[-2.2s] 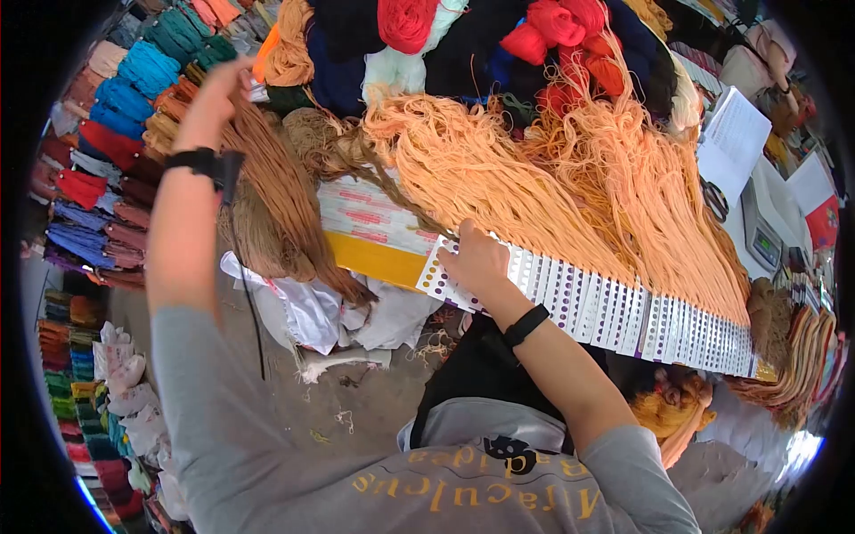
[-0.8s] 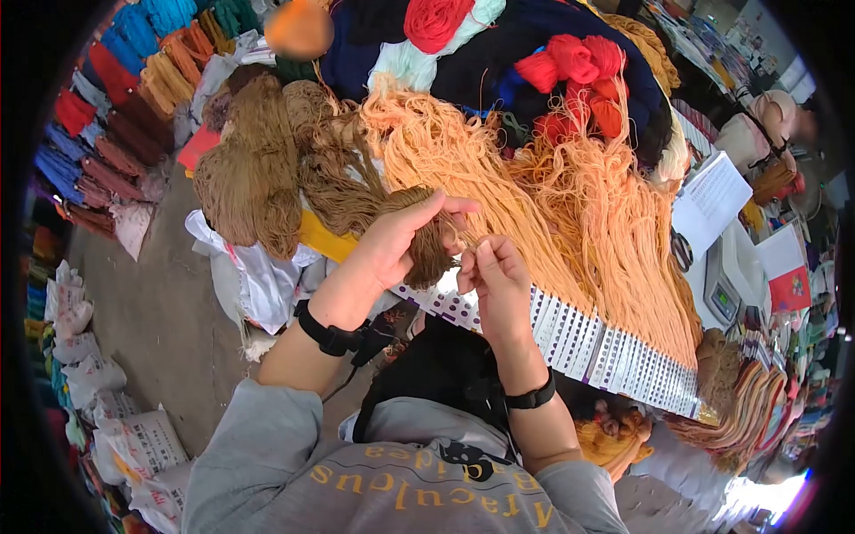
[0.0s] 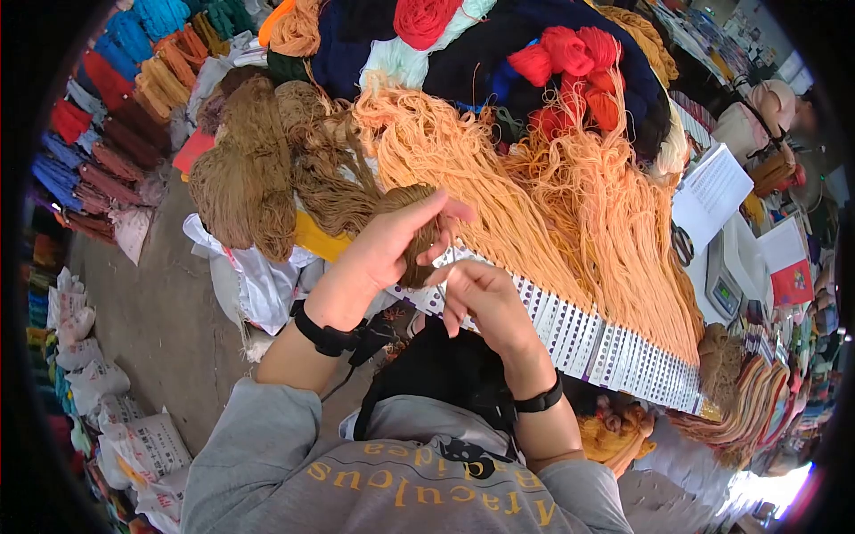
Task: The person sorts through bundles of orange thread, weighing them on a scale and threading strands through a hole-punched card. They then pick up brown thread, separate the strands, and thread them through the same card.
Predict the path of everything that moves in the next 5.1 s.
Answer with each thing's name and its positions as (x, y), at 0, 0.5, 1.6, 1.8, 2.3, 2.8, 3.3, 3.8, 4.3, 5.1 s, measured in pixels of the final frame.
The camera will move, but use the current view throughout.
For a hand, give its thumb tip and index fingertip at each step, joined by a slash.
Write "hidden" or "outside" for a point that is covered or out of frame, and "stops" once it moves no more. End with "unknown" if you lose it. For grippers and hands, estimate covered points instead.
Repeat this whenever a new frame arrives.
brown thread bundle: (398, 216) (407, 222) (355, 199) (322, 184) (317, 188) (355, 210) (359, 210) (356, 202) (371, 199) (331, 180)
thin bunch of brown strands: hidden hidden (571, 233) (555, 240) (629, 314) (539, 301) (538, 302) (534, 299) (519, 300) (398, 196)
left hand: (436, 186)/(466, 221) (461, 204)/(497, 230) (274, 121)/(280, 136) (226, 97)/(233, 102) (324, 122)/(345, 123) (429, 248)/(430, 252) (426, 242)/(431, 244) (418, 232)/(417, 244) (420, 235)/(431, 232) (332, 91)/(337, 101)
right hand: (459, 266)/(443, 274) (462, 242)/(456, 237) (704, 282)/(694, 265) (727, 307)/(725, 305) (605, 272)/(611, 257) (452, 245)/(450, 247) (446, 247)/(450, 251) (441, 250)/(450, 245) (442, 246)/(445, 249) (426, 252)/(448, 244)

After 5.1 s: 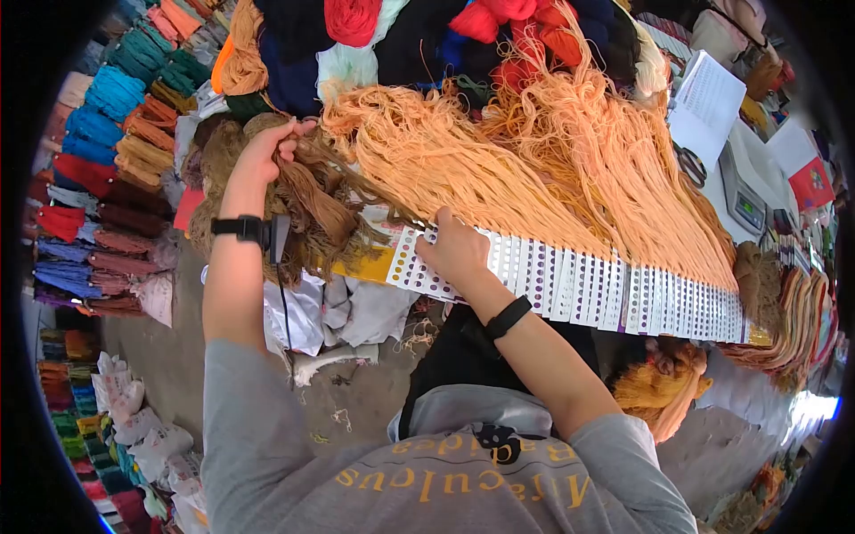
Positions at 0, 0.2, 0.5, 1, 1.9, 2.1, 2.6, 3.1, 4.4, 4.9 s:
brown thread bundle: (314, 198) (309, 193) (352, 205) (369, 197) (344, 198) (341, 199) (339, 200) (341, 199) (356, 213) (357, 208)
left hand: (287, 115)/(295, 122) (284, 118)/(284, 145) (393, 183)/(419, 189) (398, 170)/(436, 175) (381, 163)/(423, 165) (380, 163)/(422, 165) (378, 165)/(419, 167) (379, 166)/(420, 170) (411, 187)/(455, 198) (408, 184)/(443, 192)
right hand: (424, 240)/(445, 226) (424, 241)/(445, 227) (427, 224)/(436, 218) (458, 211)/(448, 224) (470, 216)/(458, 237) (468, 216)/(457, 237) (466, 217)/(453, 236) (466, 216)/(454, 233) (427, 221)/(423, 223) (437, 214)/(433, 213)

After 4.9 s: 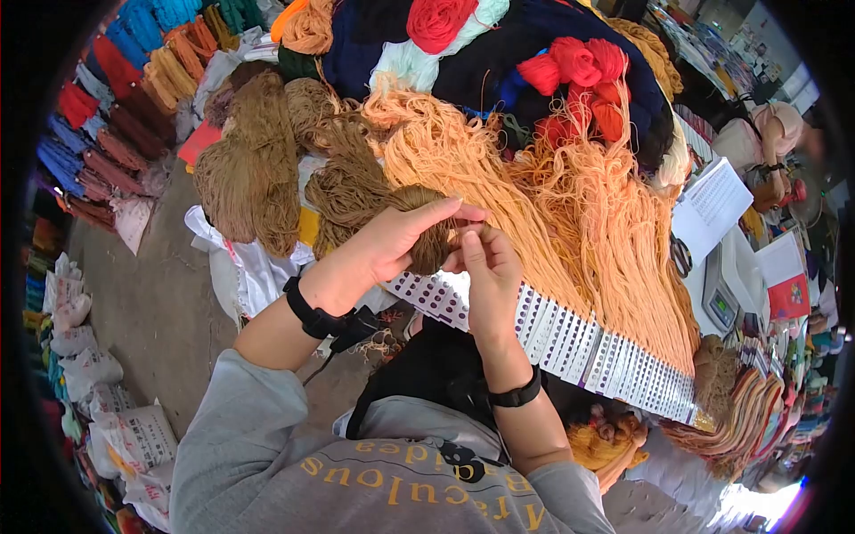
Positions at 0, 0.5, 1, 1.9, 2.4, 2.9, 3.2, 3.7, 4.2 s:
brown thread bundle: (394, 203) (397, 203) (388, 221) (341, 177) (368, 210) (372, 205) (373, 205) (389, 210) (347, 173)
thin bunch of brown strands: hidden (471, 229) (508, 225) (606, 337) (553, 319) (552, 321) (549, 321) (525, 309) (415, 212)
left hand: (450, 199)/(477, 217) (452, 196)/(476, 211) (376, 152)/(379, 173) (362, 134)/(380, 143) (437, 249)/(440, 259) (442, 241)/(437, 250) (442, 243)/(437, 247) (448, 248)/(455, 251) (331, 95)/(340, 101)
right hand: (467, 234)/(462, 232) (479, 232)/(467, 232) (569, 237)/(565, 234) (564, 286)/(565, 273) (465, 251)/(462, 259) (458, 254)/(466, 252) (455, 257)/(466, 254) (465, 256)/(469, 247) (438, 265)/(461, 253)

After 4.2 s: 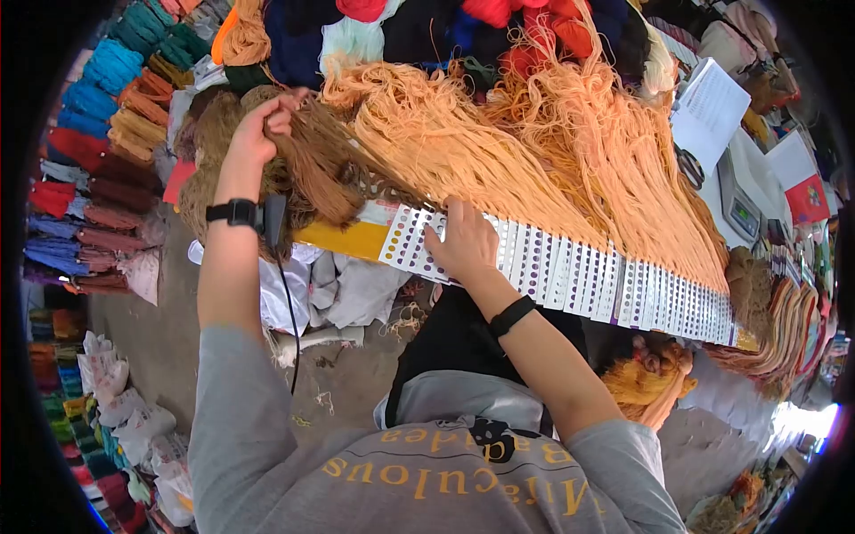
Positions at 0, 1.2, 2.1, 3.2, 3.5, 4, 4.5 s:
brown thread bundle: (318, 163) (369, 163) (374, 163) (392, 167) (390, 168) (352, 190) (261, 186)
thin bunch of brown strands: hidden (460, 209) (453, 204) hidden hidden (508, 172) (632, 262)
left hand: (278, 94)/(289, 96) (420, 132)/(457, 139) (419, 128)/(454, 137) (446, 148)/(486, 161) (442, 148)/(486, 164) (320, 113)/(321, 148) (119, 131)/(129, 129)
right hand: (432, 229)/(453, 210) (492, 192)/(478, 210) (473, 202)/(463, 215) (465, 185)/(458, 188) (470, 184)/(460, 188) (611, 172)/(597, 160) (798, 310)/(793, 307)

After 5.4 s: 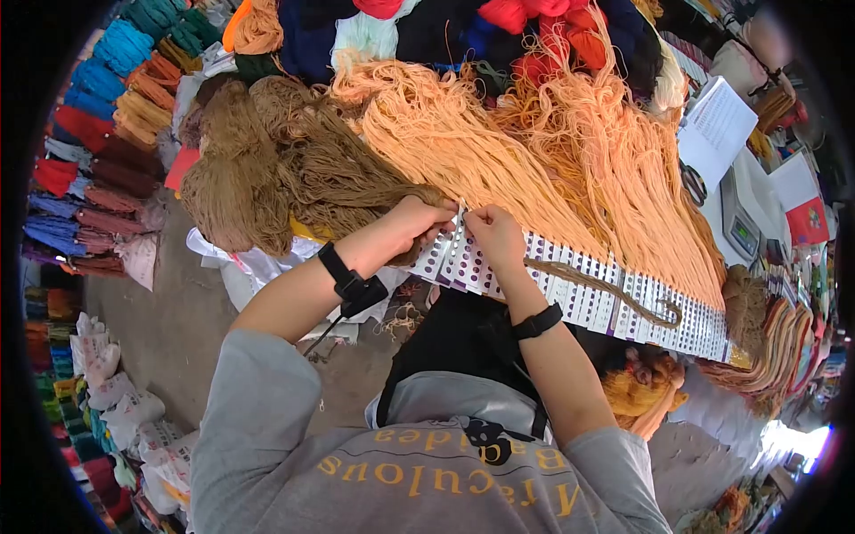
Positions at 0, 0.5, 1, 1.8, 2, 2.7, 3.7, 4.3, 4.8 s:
brown thread bundle: (367, 184) (366, 185) (369, 181) (342, 177) (376, 179) (398, 166) (396, 169) (407, 168) (407, 167)
thin bunch of brown strands: (588, 280) (584, 281) (559, 272) (411, 183) hidden hidden hidden hidden hidden
thin bunch of brown strands: hidden hidden hidden hidden hidden (472, 224) (512, 187) (485, 189) (487, 190)
left hand: (453, 213)/(456, 215) (442, 202)/(441, 215) (440, 207)/(441, 219) (348, 103)/(367, 114) (453, 165)/(480, 182) (453, 138)/(487, 151) (441, 132)/(483, 157) (456, 149)/(501, 170) (465, 151)/(503, 168)
right hand: (470, 215)/(472, 222) (465, 222)/(474, 219) (470, 217)/(470, 219) (456, 224)/(474, 215) (459, 210)/(461, 199) (502, 204)/(489, 215) (538, 181)/(516, 184) (492, 189)/(481, 190) (494, 188)/(485, 191)

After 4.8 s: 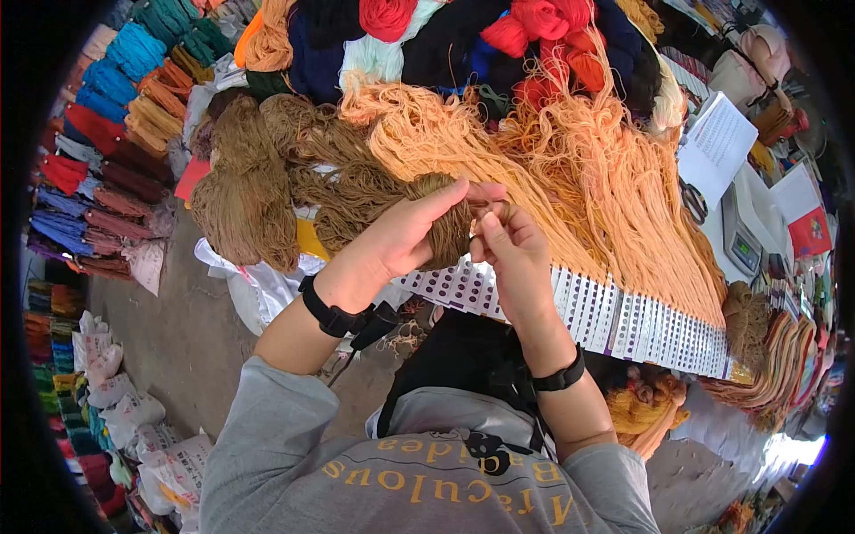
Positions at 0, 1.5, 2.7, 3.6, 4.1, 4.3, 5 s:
brown thread bundle: (407, 194) (365, 203) (377, 199) (382, 202) (379, 202) (399, 204) (359, 192)
thin bunch of brown strands: (484, 216) (587, 242) (596, 301) (590, 300) (566, 291) (571, 293) (433, 214)
left hand: (463, 179)/(500, 195) (269, 128)/(266, 144) (465, 234)/(464, 245) (454, 218)/(454, 227) (407, 159)/(416, 160) (471, 246)/(475, 245) (365, 130)/(374, 141)
right hand: (490, 214)/(482, 217) (746, 281)/(740, 267) (489, 238)/(489, 244) (483, 244)/(493, 239) (482, 244)/(487, 245) (482, 242)/(486, 243) (473, 247)/(485, 239)

